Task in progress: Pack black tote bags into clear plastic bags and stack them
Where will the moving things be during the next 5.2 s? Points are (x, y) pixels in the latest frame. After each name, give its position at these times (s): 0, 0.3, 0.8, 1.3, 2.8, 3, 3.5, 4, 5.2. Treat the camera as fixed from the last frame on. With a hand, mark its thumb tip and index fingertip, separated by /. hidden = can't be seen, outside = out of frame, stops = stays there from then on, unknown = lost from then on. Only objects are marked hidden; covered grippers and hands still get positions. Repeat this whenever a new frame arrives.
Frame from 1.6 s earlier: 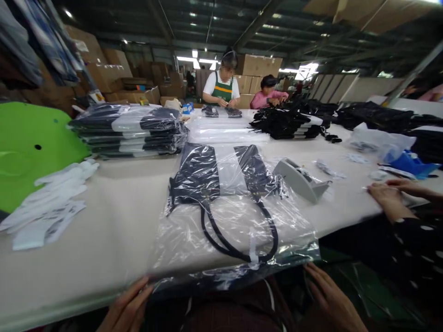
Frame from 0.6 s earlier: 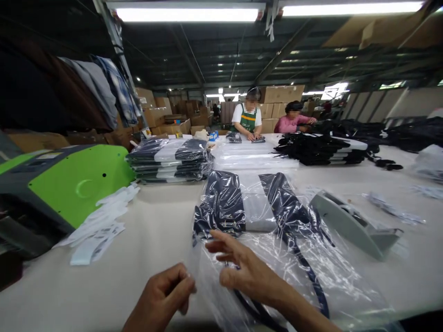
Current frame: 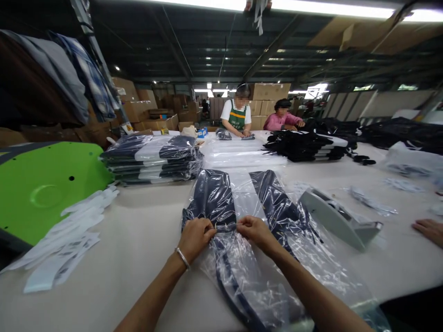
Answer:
strip of clear tape: hidden hidden hidden hidden (398, 261) (327, 235) (236, 225) hidden hidden
left hand: (215, 231)/(213, 233) (230, 226)/(227, 229) (231, 225)/(228, 229) (233, 223)/(227, 229) (231, 223)/(228, 228) (231, 223)/(228, 228) (231, 225)/(228, 228) (232, 225)/(227, 227) (204, 204)/(198, 190)
right hand: (237, 228)/(238, 229) (244, 225)/(242, 227) (348, 213)/(348, 211) (369, 215)/(373, 221) (393, 254)/(398, 263) (332, 235)/(329, 239) (239, 225)/(248, 226) (245, 220)/(255, 218) unknown

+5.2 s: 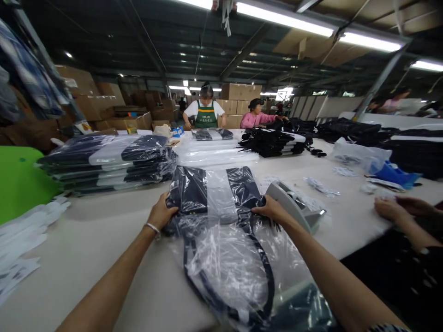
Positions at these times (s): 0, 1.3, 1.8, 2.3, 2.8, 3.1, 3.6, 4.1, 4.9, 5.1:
black tote bag in clear plastic bag: (221, 226) (208, 225) (208, 224) (210, 228) (211, 227) (210, 227) (209, 228) (210, 224) (210, 223) (206, 220)
left hand: (176, 205)/(170, 190) (198, 314)/(210, 297) (180, 280)/(190, 268) outside (220, 328)/(223, 313) (214, 322)/(208, 330) outside outside (216, 298)/(219, 301) (194, 298)/(192, 303)

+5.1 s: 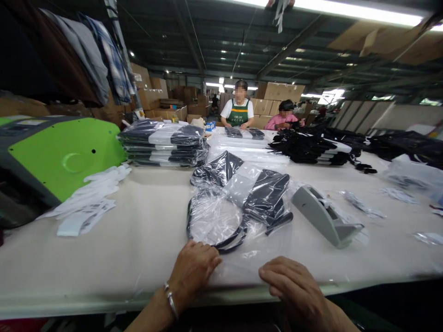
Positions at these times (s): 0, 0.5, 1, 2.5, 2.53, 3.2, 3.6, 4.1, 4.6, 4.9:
left hand: (220, 260)/(217, 263) (201, 250)/(201, 252) (201, 230)/(196, 232) (224, 192)/(224, 199) (224, 192)/(224, 199) (227, 192)/(228, 195) (225, 193)/(225, 196) (225, 194)/(224, 196) (228, 197)/(225, 197) (222, 195)/(226, 197)
right hand: (275, 294)/(262, 277) (234, 188)/(234, 192) (227, 193)/(230, 197) (238, 197)/(238, 197) (238, 197)/(239, 197) (238, 196)/(240, 197) (246, 202)/(247, 200) (303, 223)/(302, 222) (275, 214)/(274, 214) (232, 206)/(235, 199)

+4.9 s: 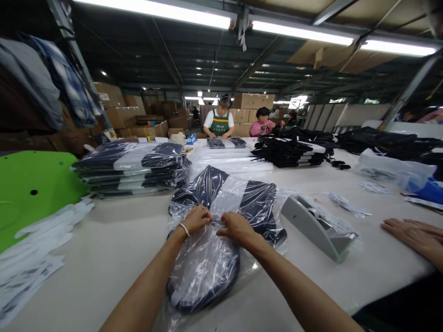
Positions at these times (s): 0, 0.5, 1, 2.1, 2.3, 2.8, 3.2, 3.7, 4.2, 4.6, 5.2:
strip of clear tape: hidden hidden hidden hidden hidden (361, 236) (283, 229) (212, 222) hidden hidden hidden
right hand: (219, 234)/(221, 223) (214, 229)/(218, 226) (213, 225)/(217, 224) (343, 221)/(343, 227) (336, 227)/(335, 231) (369, 234)/(377, 242) unknown

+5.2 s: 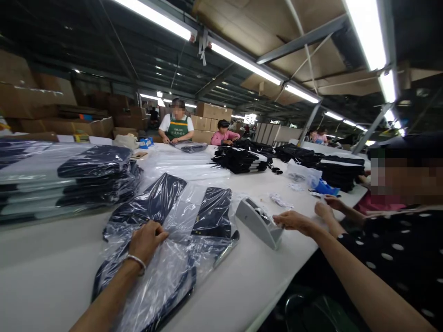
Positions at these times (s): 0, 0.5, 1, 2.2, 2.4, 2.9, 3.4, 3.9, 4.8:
black tote bag in clear plastic bag: (169, 240) (168, 239) (169, 244) (167, 239) (168, 239) (170, 238) (172, 231) (171, 236) (109, 275)
left hand: (165, 232)/(161, 237) (166, 233)/(160, 236) (165, 233)/(161, 236) (153, 231)/(158, 221) (153, 229)/(158, 220) (150, 229)/(156, 221) (139, 234)/(143, 224) (113, 280)/(103, 262) (203, 270)/(205, 251)
right hand: (272, 217)/(277, 223) (287, 219)/(288, 223) unknown

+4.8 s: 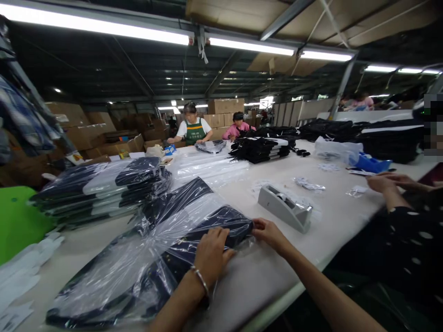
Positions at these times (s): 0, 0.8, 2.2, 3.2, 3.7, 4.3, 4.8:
black tote bag in clear plastic bag: (159, 251) (161, 255) (140, 264) (163, 245) (163, 246) (153, 253) (146, 263)
strip of clear tape: hidden hidden hidden hidden hidden (313, 212) (237, 255)
left hand: (229, 249)/(229, 234) (231, 281)/(238, 260) (227, 262)/(231, 260) (227, 273)/(239, 264) (230, 272)/(240, 266) (226, 269)/(236, 263) (232, 269)/(239, 263)
right hand: (253, 231)/(251, 223) (248, 259)/(245, 250) (236, 253)/(241, 253) (297, 203)/(299, 209) (308, 199)/(309, 204) (315, 218)/(320, 223) (239, 253)/(240, 242)

